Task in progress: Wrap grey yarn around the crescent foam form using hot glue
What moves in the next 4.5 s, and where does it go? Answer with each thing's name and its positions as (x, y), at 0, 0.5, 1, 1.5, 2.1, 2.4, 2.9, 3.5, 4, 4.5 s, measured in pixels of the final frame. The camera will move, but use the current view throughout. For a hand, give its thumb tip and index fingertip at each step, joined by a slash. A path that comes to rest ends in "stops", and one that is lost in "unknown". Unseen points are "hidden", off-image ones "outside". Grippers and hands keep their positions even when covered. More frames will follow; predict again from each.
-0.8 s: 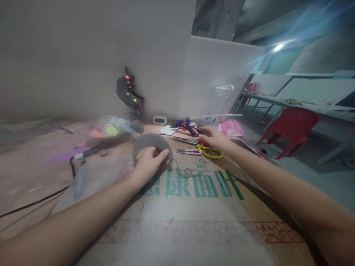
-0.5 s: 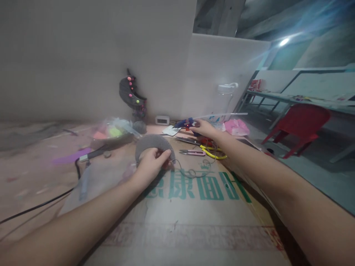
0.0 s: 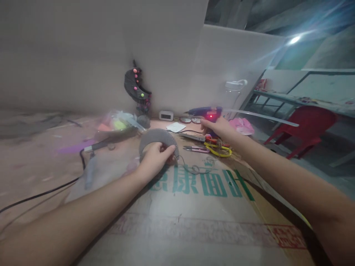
blue hot glue gun: (207, 113) (212, 154) (208, 159) (208, 160) (207, 159) (211, 155) (200, 115) (189, 119) stops
right hand: (200, 122)/(202, 128) (205, 161)/(203, 164) (200, 165)/(197, 163) (199, 166)/(198, 164) (199, 165)/(198, 163) (203, 160)/(203, 161) (195, 122)/(196, 125) (189, 125)/(191, 126) (192, 139)/(191, 136) (185, 162)/(185, 154)

